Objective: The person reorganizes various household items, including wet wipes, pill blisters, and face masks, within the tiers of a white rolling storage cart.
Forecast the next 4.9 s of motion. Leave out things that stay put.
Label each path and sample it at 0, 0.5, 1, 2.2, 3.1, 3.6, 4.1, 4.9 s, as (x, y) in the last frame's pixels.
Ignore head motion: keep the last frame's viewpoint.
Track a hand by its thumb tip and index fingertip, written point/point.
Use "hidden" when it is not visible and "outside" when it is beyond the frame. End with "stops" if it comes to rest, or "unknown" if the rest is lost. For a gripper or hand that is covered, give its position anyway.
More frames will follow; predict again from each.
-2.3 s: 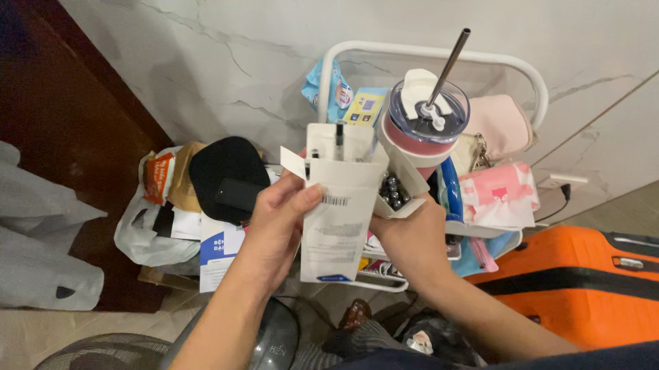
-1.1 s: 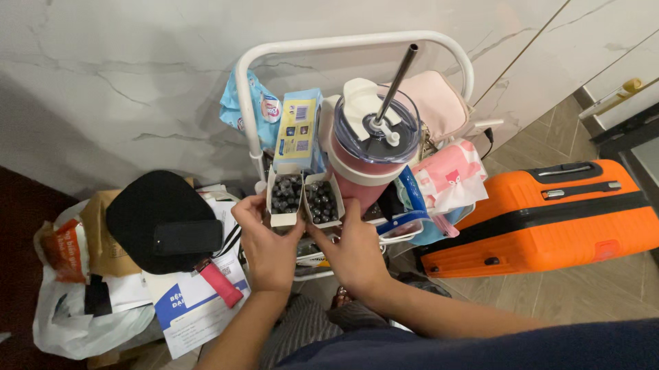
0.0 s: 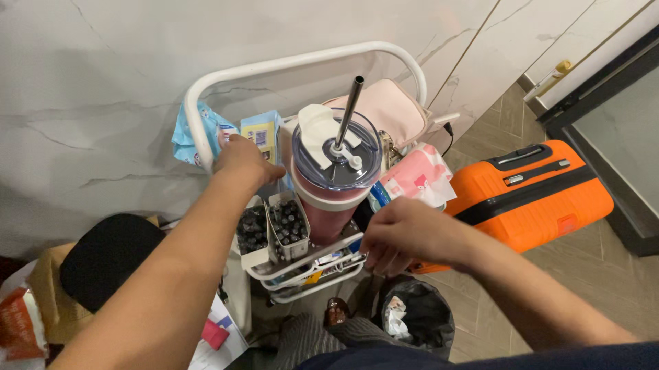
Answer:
light blue wet wipes pack: (200, 137) (200, 137) (200, 137) (191, 111) (121, 78) (114, 74) (143, 73) (154, 96)
blue and yellow cotton pad box: (263, 142) (250, 137) (250, 145) (251, 144) (244, 144) (257, 141) (250, 143) (254, 153)
left hand: (285, 174)/(227, 142) (271, 160)/(215, 132) (252, 143)/(236, 135) (157, 94)/(160, 112) (33, 53)/(48, 68) (9, 60)/(30, 72) (44, 66)/(60, 71) (74, 102)/(87, 99)
right hand: (367, 234)/(368, 254) (344, 19)/(346, 48) (279, 125)/(267, 118) (272, 138)/(230, 127) (229, 145)/(236, 118) (265, 126)/(235, 112) (271, 126)/(224, 114) (258, 119)/(244, 121)

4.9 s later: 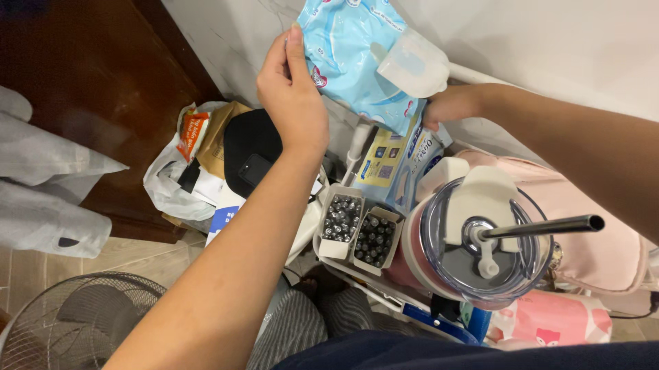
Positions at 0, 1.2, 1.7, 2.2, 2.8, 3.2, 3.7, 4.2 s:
light blue wet wipes pack: (358, 60) (437, 62) (403, 146) (395, 160) (390, 174) hidden hidden hidden
blue and yellow cotton pad box: (399, 159) (589, 111) (601, 133) (575, 125) (465, 95) (428, 126) (407, 147) (403, 155)
left hand: (295, 33)/(308, 33) outside (414, 106)/(415, 107) (402, 121)/(412, 112) (391, 155)/(404, 156) (372, 152)/(367, 142) (391, 161)/(377, 159) (380, 166)/(366, 161)
right hand: (431, 128)/(418, 119) (643, 154)/outside (652, 188)/outside (623, 173)/outside (519, 89)/(512, 38) (463, 96)/(431, 57) (426, 131)/(413, 115) (497, 124)/(482, 112)

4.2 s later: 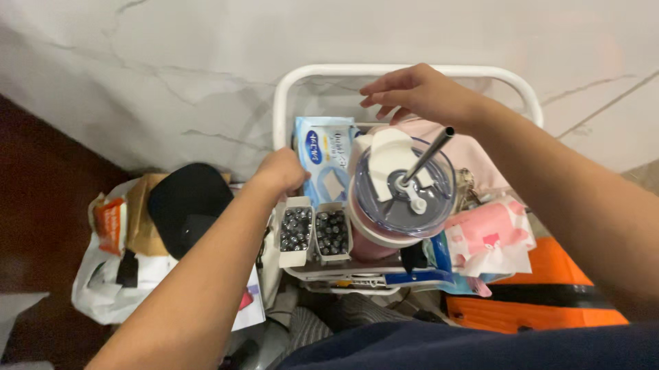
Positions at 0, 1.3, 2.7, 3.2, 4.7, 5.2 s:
blue and yellow cotton pad box: (325, 156) (348, 155) stops
blue floss pick bag: (438, 262) (447, 246) (512, 183) (600, 139) (605, 199) (579, 267)
black face mask: (414, 256) (414, 256) (456, 256) (493, 246) (517, 161) (517, 161)
left hand: (308, 175)/(294, 175) (416, 292)/(400, 297) (429, 260)/(419, 269) (497, 253)/(473, 258) (552, 224)/(515, 184) (517, 291)/(506, 266)
right hand: (378, 100)/(364, 95) (450, 245)/(460, 245) (541, 172)/(512, 173) (638, 142)/(604, 137) (612, 148)/(582, 153) (579, 200)/(567, 187)

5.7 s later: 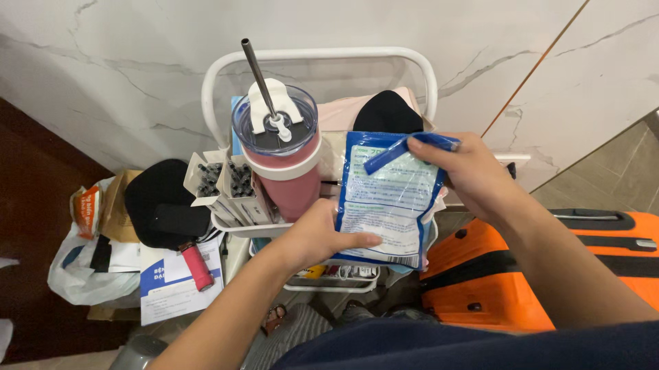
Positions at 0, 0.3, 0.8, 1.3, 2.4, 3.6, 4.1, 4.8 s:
blue floss pick bag: (388, 197) (403, 164) outside (265, 12) (239, 103) stops
pink fox tissue pack: (396, 173) (396, 173) (396, 173) (396, 173) (371, 179) (392, 141) (407, 127) (403, 97)
left hand: (375, 242)/(379, 225) (388, 223)/(387, 202) outside (226, 5)/(245, 18) (219, 64)/(206, 69) (366, 211)/(364, 200) (391, 225)/(373, 209) (379, 224)/(374, 197)
right hand: (414, 147)/(404, 156) (436, 100)/(427, 106) unknown

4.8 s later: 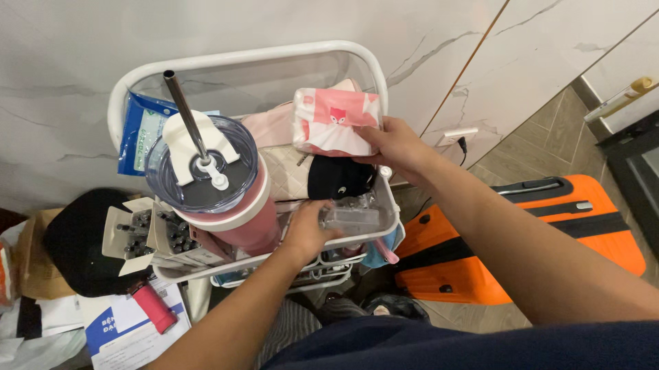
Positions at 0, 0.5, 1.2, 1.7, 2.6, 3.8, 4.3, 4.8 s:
black face mask: (340, 178) (340, 178) (340, 178) (340, 178) (340, 178) (340, 178) (341, 202) (342, 219)
pink fox tissue pack: (336, 121) (333, 126) (339, 136) (339, 145) (354, 159) (369, 185) (348, 209) (362, 132)
clear plastic case with pill blister: (350, 218) (359, 219) (362, 215) (362, 215) (338, 215) (324, 196) (291, 223) (294, 152)
left hand: (340, 236)/(330, 207) (342, 236)/(339, 209) (353, 239)/(343, 215) (353, 241)/(338, 206) (341, 236)/(322, 215) (322, 216)/(330, 202) (281, 236)/(309, 232) (282, 171)/(318, 168)
right hand: (360, 125)/(356, 132) (356, 129)/(349, 138) (361, 136)/(355, 141) (362, 145)/(357, 147) (382, 155)/(368, 166) (392, 177)/(367, 174) (356, 218)/(353, 191) (346, 235)/(352, 207)

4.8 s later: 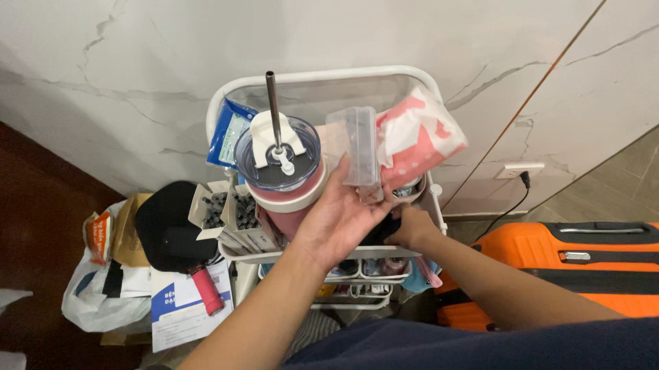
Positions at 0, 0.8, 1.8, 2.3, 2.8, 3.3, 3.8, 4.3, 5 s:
black face mask: (385, 228) (426, 216) (405, 213) (413, 227) (448, 224) (422, 210) (427, 216) (434, 239) (449, 240)
pink fox tissue pack: (417, 136) (394, 200) (380, 251) (378, 240) (375, 245) (375, 248) (376, 250) (377, 255) (401, 218)
clear plastic case with pill blister: (355, 147) (342, 202) (336, 248) (327, 238) (326, 241) (328, 245) (329, 244) (328, 251) (347, 206)
cream quilted pouch: (342, 171) (342, 171) (353, 191) (389, 204) (368, 214) (368, 214) (368, 214) (368, 214) hidden
left hand: (343, 161)/(373, 164) (339, 206)/(358, 213) (330, 251)/(348, 256) (319, 245)/(338, 254) (319, 247)/(339, 253) (321, 252)/(341, 255) (324, 253)/(344, 258) (322, 258)/(343, 260) (345, 214)/(360, 215)
right hand: (387, 243)/(396, 218) (420, 204)/(420, 200) (371, 202)/(389, 190) (404, 243)/(387, 214) (413, 187)/(413, 188) (393, 168)/(395, 176) (391, 193)/(383, 190) (386, 227)/(386, 224) (405, 209)/(405, 214)

